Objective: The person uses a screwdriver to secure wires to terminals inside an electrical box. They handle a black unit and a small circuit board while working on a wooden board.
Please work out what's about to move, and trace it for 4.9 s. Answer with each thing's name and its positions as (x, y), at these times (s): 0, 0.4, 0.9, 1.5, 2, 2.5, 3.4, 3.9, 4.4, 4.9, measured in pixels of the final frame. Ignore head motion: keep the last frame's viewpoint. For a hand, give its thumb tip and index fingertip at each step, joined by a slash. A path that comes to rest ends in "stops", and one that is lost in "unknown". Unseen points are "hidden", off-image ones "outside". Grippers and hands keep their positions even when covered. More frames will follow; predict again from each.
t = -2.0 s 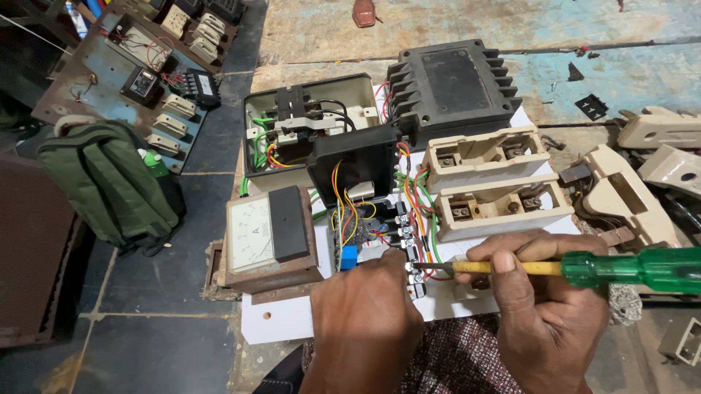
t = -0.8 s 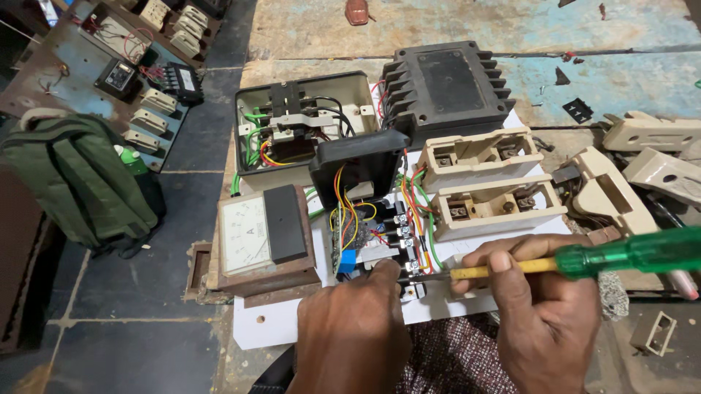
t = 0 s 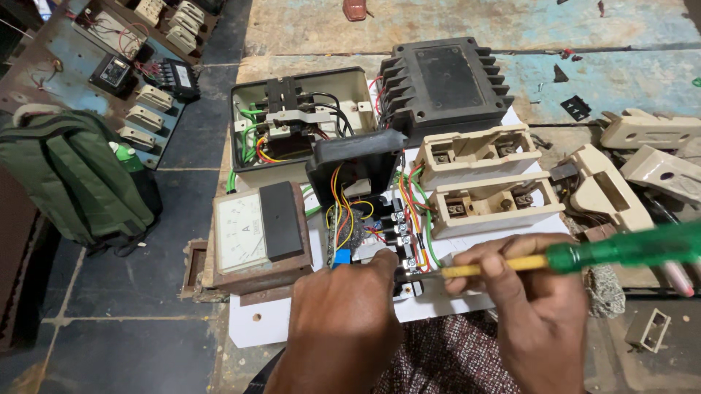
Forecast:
green-handled screwdriver with yellow shaft: (556, 259) (585, 257) (557, 262) (563, 259) (552, 240) (551, 227) (559, 250) (556, 261) (566, 260) (565, 257)
right hand: (497, 256)/(504, 264) (533, 251)/(535, 257) (506, 254)/(507, 260) (507, 258)/(514, 258) (487, 249)/(491, 262) (494, 240)/(492, 245) (498, 256)/(512, 251) (495, 261)/(502, 267) (507, 260)/(512, 262) (506, 256)/(513, 258)

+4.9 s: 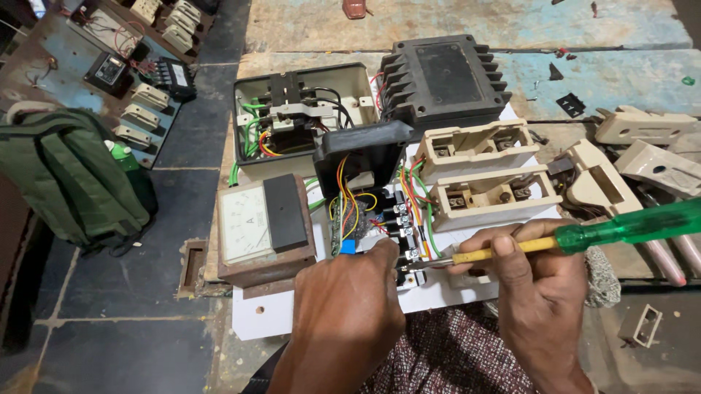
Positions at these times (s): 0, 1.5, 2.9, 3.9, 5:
green-handled screwdriver with yellow shaft: (563, 240) (578, 240) (582, 242) (583, 246) (589, 240)
left hand: (384, 276)/(388, 265) (397, 278)/(396, 266) (400, 255)/(394, 219) (397, 259)/(393, 220) (390, 254)/(385, 224)
right hand: (507, 240)/(513, 243) (524, 239)/(529, 235) (526, 239)/(530, 241) (527, 243)/(530, 243) (532, 239)/(536, 233)

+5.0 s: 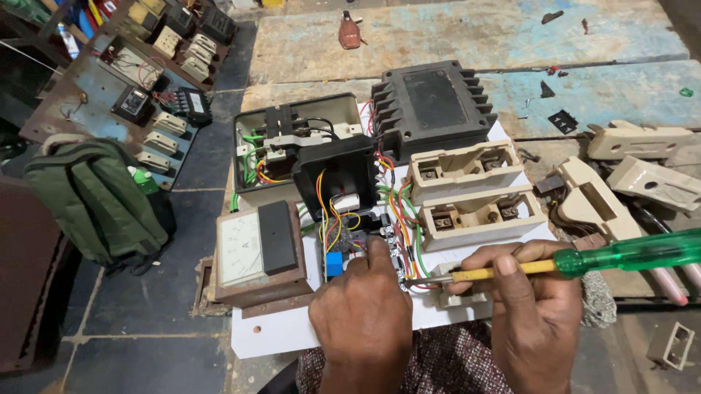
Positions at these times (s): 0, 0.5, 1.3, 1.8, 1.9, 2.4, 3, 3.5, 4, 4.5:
green-handled screwdriver with yellow shaft: (561, 264) (569, 225) (496, 261) (445, 208) (437, 212) (431, 218) (437, 217) (512, 181) (549, 216) (528, 266)
white plastic terminal cover: hidden hidden (446, 291) (425, 246) (421, 249) (414, 253) (412, 247) stops
black unit lid with coloured wires: (336, 177) (336, 177) (336, 177) (336, 177) (336, 177) (343, 191) (348, 192) (349, 173) stops
left hand: (378, 277)/(373, 248) (368, 271)/(370, 262) (381, 269)/(382, 256) (368, 283)/(361, 260) (367, 281)/(362, 259) (347, 272)/(351, 246) (358, 258)/(365, 247) (371, 253)/(376, 255) (373, 255)/(373, 262) (373, 260)/(371, 259)
right hand: (508, 263)/(512, 257) (525, 239)/(521, 244) (462, 296)/(467, 279) (434, 233)/(457, 225) (427, 231)/(452, 222) (423, 237)/(444, 227) (433, 235)/(433, 231) (494, 207)/(481, 216) (495, 232)/(487, 232) (457, 259)/(461, 257)

